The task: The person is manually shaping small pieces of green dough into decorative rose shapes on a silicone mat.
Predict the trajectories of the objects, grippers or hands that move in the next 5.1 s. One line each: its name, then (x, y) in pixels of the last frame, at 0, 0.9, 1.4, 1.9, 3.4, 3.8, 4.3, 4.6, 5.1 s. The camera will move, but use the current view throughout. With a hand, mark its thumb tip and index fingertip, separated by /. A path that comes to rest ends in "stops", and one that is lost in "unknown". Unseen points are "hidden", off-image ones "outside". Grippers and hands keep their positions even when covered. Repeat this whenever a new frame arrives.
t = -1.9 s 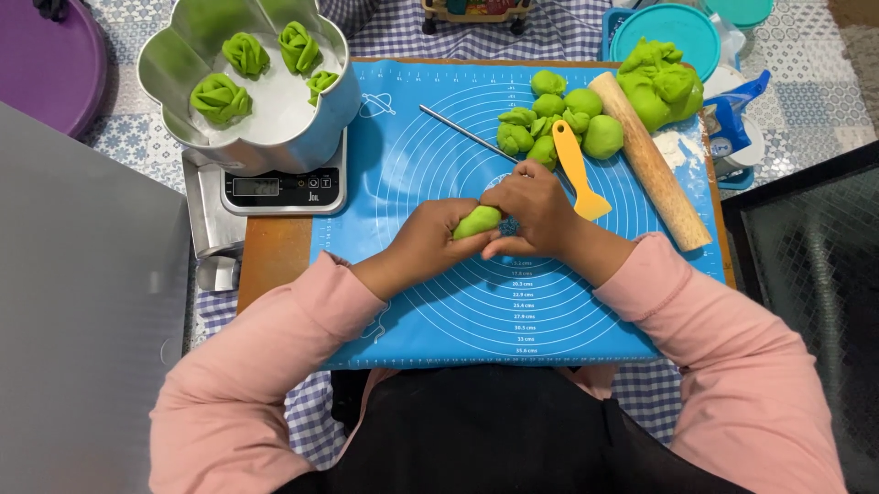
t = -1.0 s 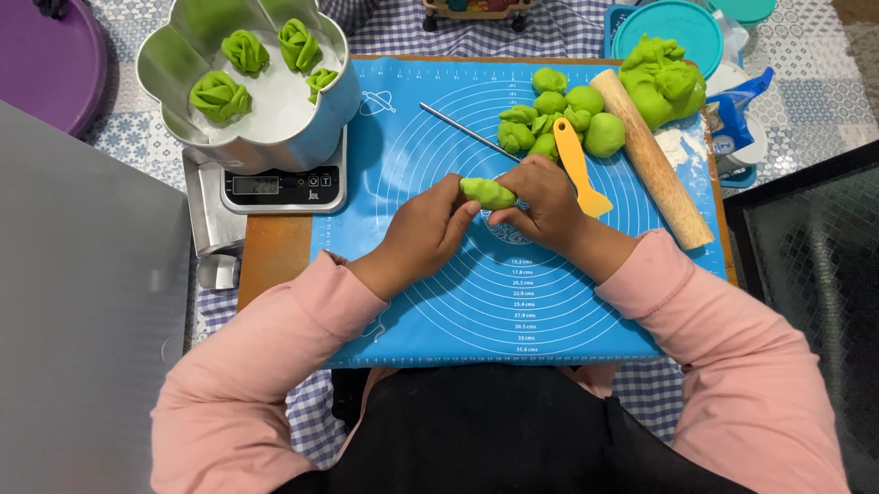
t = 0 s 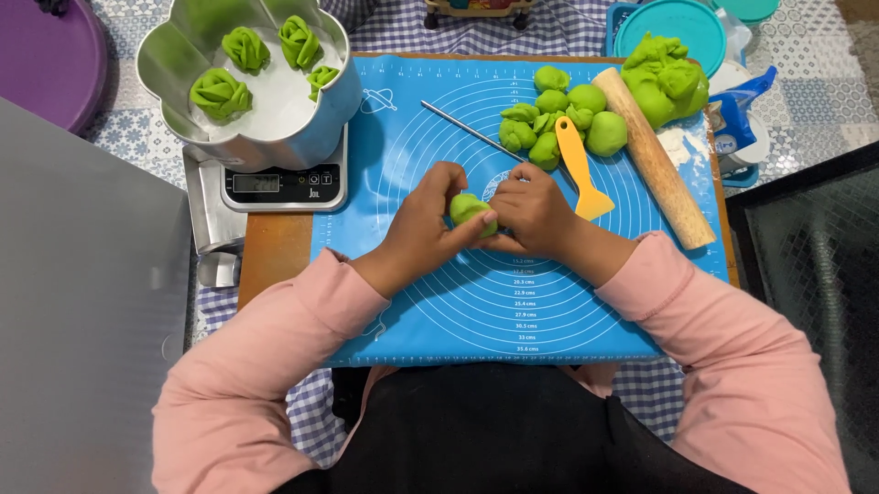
small green dough piece: (471, 213) (436, 201) (436, 192) (432, 205) (436, 181) (437, 188) (438, 199) (438, 210) (437, 200)
left hand: (490, 216)/(464, 185) (469, 189)/(445, 199) (464, 185)/(447, 175) (470, 186)/(445, 219) (453, 168)/(456, 162) (444, 166)/(451, 205) (470, 189)/(461, 176) (466, 192)/(462, 212) (462, 183)/(458, 204)
right hand: (464, 239)/(498, 223) (463, 223)/(488, 220) (465, 216)/(488, 217) (469, 215)/(490, 215) (471, 212)/(490, 217) (470, 213)/(489, 218) (471, 211)/(489, 218) (471, 213)/(491, 217) (469, 218)/(488, 220)

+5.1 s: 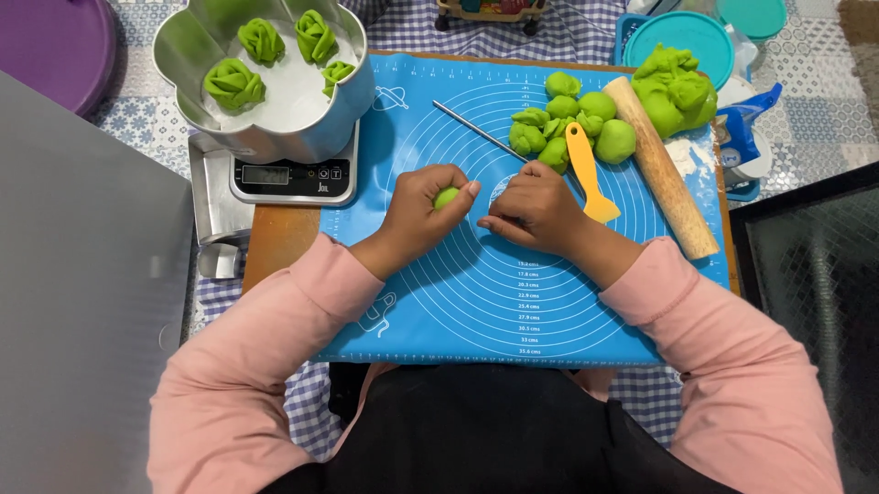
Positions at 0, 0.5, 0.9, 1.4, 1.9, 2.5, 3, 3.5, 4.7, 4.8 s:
small green dough piece: (446, 198) (464, 208) (481, 235) (486, 230) (503, 261) (442, 198) (428, 225) (424, 185) (523, 189) (513, 182)
left hand: (472, 181)/(467, 203) (487, 203)/(476, 176) (511, 265)/(494, 165) (505, 251)/(497, 216) (515, 266)/(511, 272) (464, 192)/(463, 178) (440, 174)/(432, 223) (436, 193)/(458, 177) (537, 213)/(517, 202) (524, 200)/(508, 192)
right hand: (477, 217)/(495, 220) (472, 250)/(485, 221) (472, 251)/(483, 206) (485, 243)/(489, 216) (517, 256)/(514, 261) (556, 120)/(561, 115) (544, 126)/(540, 124) (528, 142)/(530, 119) (549, 177)/(515, 165) (548, 178)/(506, 156)

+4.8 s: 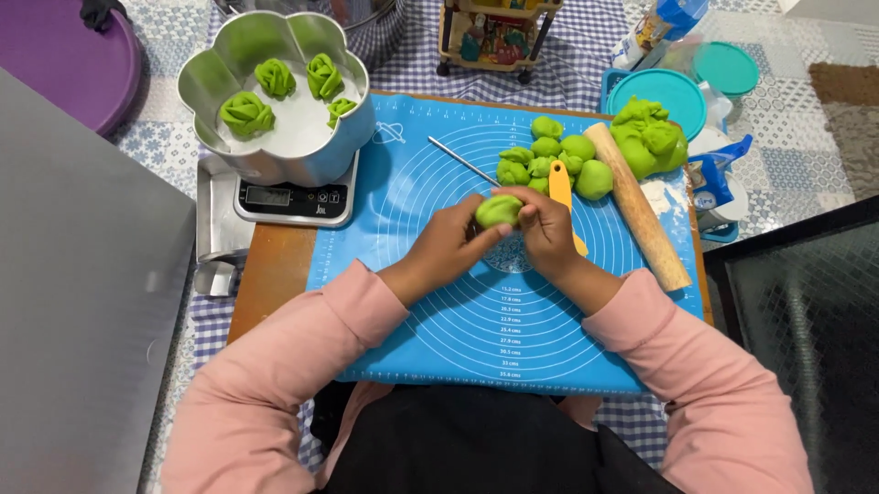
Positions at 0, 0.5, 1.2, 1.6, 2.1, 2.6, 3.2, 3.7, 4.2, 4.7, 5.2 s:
small green dough piece: (499, 211) (486, 218) (484, 233) (485, 227) (488, 219) (480, 217) (482, 226) (486, 217) (502, 219) (505, 213) (506, 220)
left hand: (508, 228)/(494, 221) (481, 215)/(488, 219) (488, 221)/(492, 237) (505, 237)/(483, 204) (494, 223)/(496, 219) (490, 228)/(491, 209) (481, 225)/(488, 216) (505, 240)/(485, 185) (501, 239)/(501, 186) stops
right hand: (529, 208)/(493, 189) (483, 248)/(487, 194) (488, 270)/(481, 210) (484, 239)/(482, 201) (477, 237)/(493, 203) (482, 239)/(482, 194) (479, 258)/(479, 201) (478, 237)/(477, 189) (509, 209)/(492, 200) (497, 220)/(484, 198) (511, 248)/(486, 211)

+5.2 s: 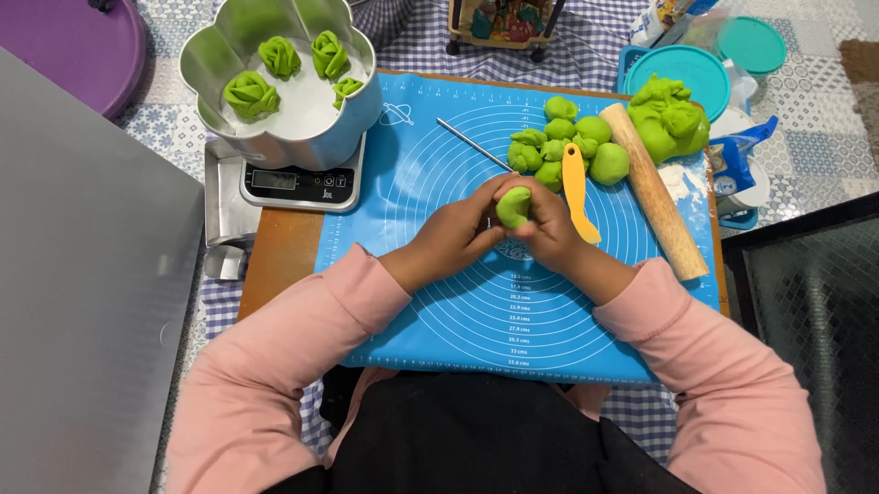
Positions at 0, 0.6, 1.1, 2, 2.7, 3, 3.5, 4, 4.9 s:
small green dough piece: (514, 207) (510, 190) (515, 204) (487, 192) (487, 198) (485, 203) (487, 200) (485, 208) (492, 208)
left hand: (507, 231)/(512, 176) (500, 203)/(505, 164) (508, 220)/(515, 186) (495, 201)/(493, 177) (494, 206)/(499, 201) (480, 204)/(498, 199) (488, 210)/(502, 201) (503, 223)/(507, 212) (504, 218)/(501, 190)
right hand: (519, 236)/(493, 197) (512, 211)/(496, 166) (535, 203)/(504, 197) (513, 218)/(496, 164) (492, 224)/(487, 170) (493, 224)/(488, 169) (497, 218)/(488, 169) (499, 230)/(488, 173) (481, 223)/(487, 181)

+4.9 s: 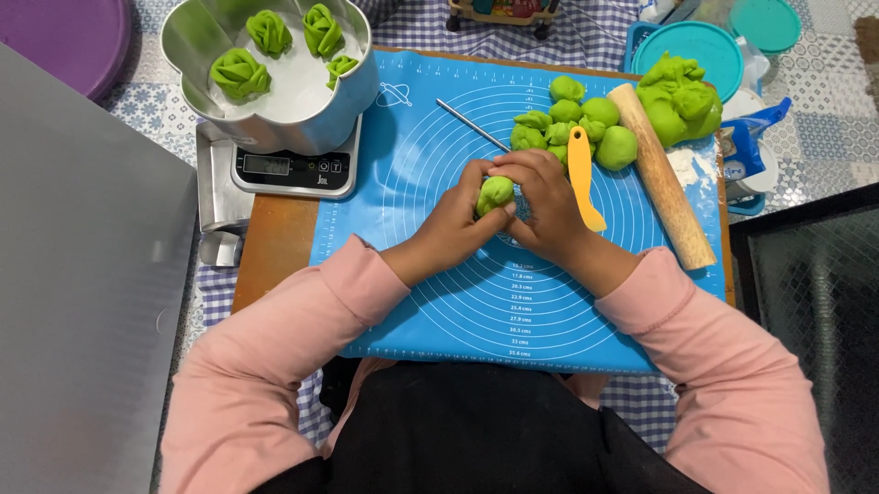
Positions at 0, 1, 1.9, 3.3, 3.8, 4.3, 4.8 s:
small green dough piece: (494, 195) (505, 188) (513, 183) (501, 197) (510, 193) (519, 200) (509, 220)
left hand: (508, 206)/(505, 176) (508, 195)/(507, 170) (505, 201)/(508, 157) (480, 194)/(508, 177) (507, 196)/(503, 207) (504, 182)/(507, 207) (506, 207)/(527, 207)
right hand: (483, 210)/(490, 166) (483, 224)/(499, 155) (499, 230)/(510, 147) (483, 238)/(489, 159) (483, 234)/(506, 168) (483, 223)/(501, 181) (495, 256)/(474, 186)

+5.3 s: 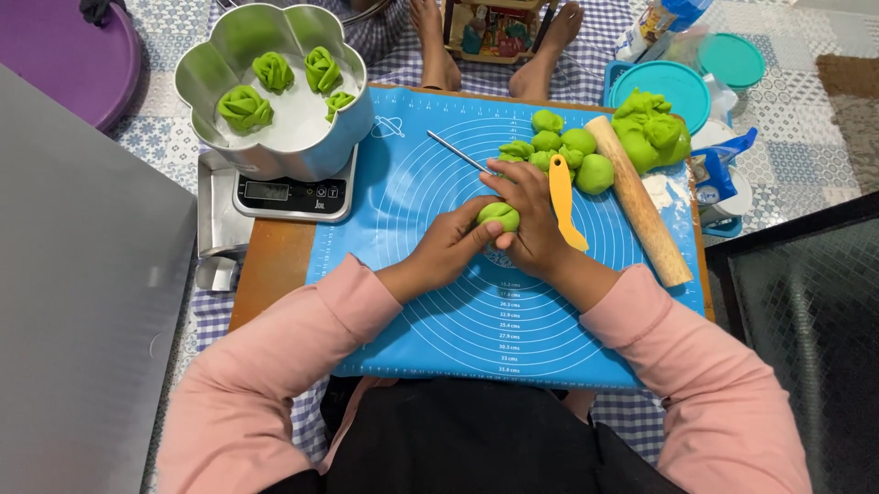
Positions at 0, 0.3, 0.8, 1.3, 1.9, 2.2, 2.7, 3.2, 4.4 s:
small green dough piece: (499, 217) (492, 219) (483, 213) (477, 214) (492, 224) (490, 230) (487, 241) (482, 240) (499, 204)
left hand: (498, 220)/(510, 204) (486, 206)/(506, 206) (473, 202)/(496, 201) (490, 211)/(497, 199) (472, 219)/(489, 169) (453, 173)/(464, 150) (439, 164)/(459, 155) (446, 169)/(461, 156) (494, 206)/(502, 188)
right hand: (501, 254)/(481, 172) (488, 249)/(483, 173) (482, 234)/(477, 181) (481, 229)/(474, 183) (482, 245)/(473, 206) (487, 230)/(496, 236) (516, 205)/(485, 198) (463, 244)/(474, 220) (493, 227)/(495, 190)

